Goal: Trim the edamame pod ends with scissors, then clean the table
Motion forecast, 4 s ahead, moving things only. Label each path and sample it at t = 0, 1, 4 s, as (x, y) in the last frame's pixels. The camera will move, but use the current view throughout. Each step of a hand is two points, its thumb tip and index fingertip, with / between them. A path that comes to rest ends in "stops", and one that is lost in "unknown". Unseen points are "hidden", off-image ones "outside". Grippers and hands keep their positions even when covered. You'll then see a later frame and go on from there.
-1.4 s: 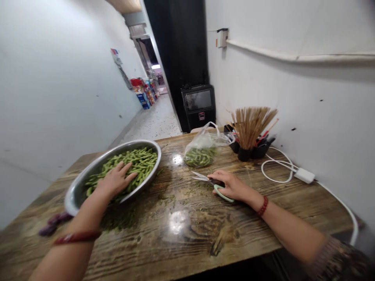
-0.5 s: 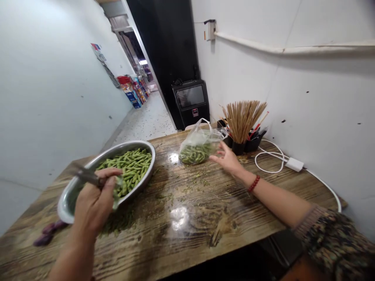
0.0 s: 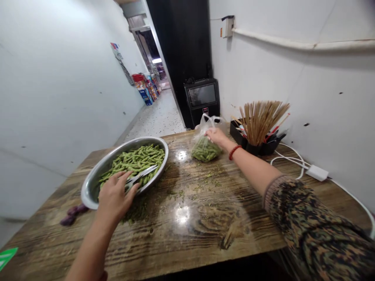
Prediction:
clear plastic bag of edamame: (205, 145) (176, 197) hidden
right hand: (204, 130)/(203, 135) (190, 189)/(186, 185) (213, 138)/(218, 132)

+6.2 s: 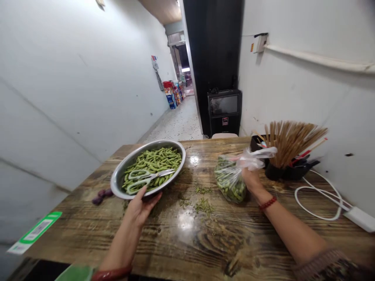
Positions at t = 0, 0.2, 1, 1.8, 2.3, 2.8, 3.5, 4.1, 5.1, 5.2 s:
scissors with pale green handles: (149, 177) (150, 177) (139, 183) (110, 167) (112, 161) stops
clear plastic bag of edamame: (232, 176) (222, 172) hidden (127, 151) (128, 148) stops
metal basin of edamame: (149, 168) (149, 169) (147, 173) (118, 159) (120, 155) stops
pile of green pod trimmings: (129, 206) (129, 206) (129, 206) (129, 206) (129, 206) (129, 206) (161, 196) (172, 205) (177, 216) (178, 212)
left hand: (148, 188)/(149, 183) (150, 191)/(148, 181) (144, 194)/(143, 184) (124, 171)/(124, 163) (124, 166)/(123, 159) unknown
right hand: (240, 160)/(235, 159) (236, 152)/(230, 152) unknown

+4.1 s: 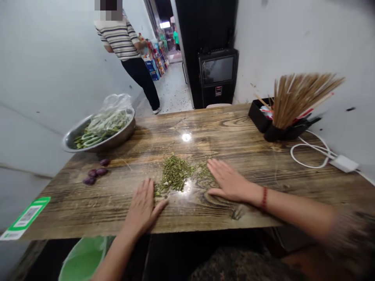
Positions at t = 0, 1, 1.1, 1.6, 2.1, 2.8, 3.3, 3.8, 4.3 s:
pile of green pod trimmings: (175, 173) (183, 172) (183, 170) (182, 168) (187, 165) stops
left hand: (166, 201)/(154, 180) (220, 203)/(217, 179) (200, 202)/(199, 180) (185, 186)/(172, 171) (164, 159)/(155, 153) (154, 141)/(162, 141) (151, 141)/(161, 142) (149, 142)/(159, 143) (145, 143)/(155, 145)
right hand: (210, 192)/(208, 165) (253, 165)/(247, 172) (252, 165)/(246, 170) (245, 168)/(241, 169) (243, 168)/(240, 170) (224, 149)/(226, 139) (226, 126)/(227, 119) (200, 134)/(201, 126) (171, 145)/(170, 138)

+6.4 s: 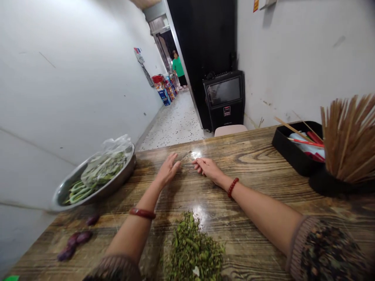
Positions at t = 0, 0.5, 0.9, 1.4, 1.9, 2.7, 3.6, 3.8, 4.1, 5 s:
handful of purple shallots: (77, 240) (77, 240) (77, 240) (77, 240) (84, 237) (77, 209) (123, 165) stops
left hand: (179, 164)/(176, 157) (189, 182)/(192, 175) (165, 245)/(165, 218) (136, 260)/(141, 237) (94, 234)/(79, 231) (87, 204)/(91, 199) (104, 179)/(109, 172) (137, 209)/(138, 196) (141, 184)/(139, 178) (182, 193)/(185, 180)
right hand: (196, 159)/(192, 166) (197, 161)/(195, 169) (196, 164)/(195, 170) (197, 166)/(197, 170) (197, 166)/(196, 170) (195, 167)/(195, 170) (196, 166)/(195, 170) (197, 165)/(196, 169) (196, 165)/(196, 170) (198, 160)/(197, 166)

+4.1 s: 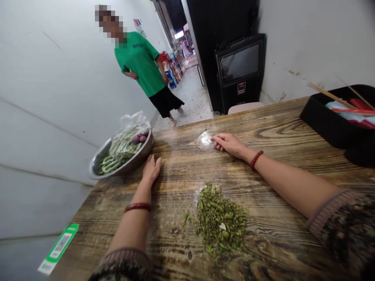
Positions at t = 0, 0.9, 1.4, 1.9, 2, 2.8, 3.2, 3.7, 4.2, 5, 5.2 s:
pile of green pod trimmings: (220, 221) (220, 221) (220, 221) (220, 221) (220, 221) (220, 221) (226, 216) (225, 215) (247, 239) stops
left hand: (159, 159)/(155, 155) (200, 165)/(201, 154) (174, 191)/(169, 177) (159, 183)/(155, 170) (155, 199)/(152, 184) (216, 254)/(194, 221) (214, 229)/(198, 202) (211, 188)/(206, 173) outside/(205, 236) unknown
right hand: (212, 140)/(212, 144) (214, 134)/(213, 140) (214, 143)/(212, 145) (249, 171)/(244, 172) (261, 174)/(254, 173) (281, 187)/(270, 179) (276, 179)/(267, 175) (275, 177)/(267, 175) (276, 177)/(268, 176) (278, 184)/(268, 178) (278, 187)/(268, 181)

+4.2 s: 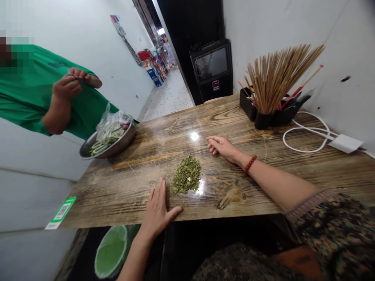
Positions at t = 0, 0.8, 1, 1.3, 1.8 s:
right hand: (209, 140)/(206, 141) (208, 143)/(206, 142) (209, 145)/(207, 144) (211, 147)/(207, 146) (210, 148)/(207, 147)

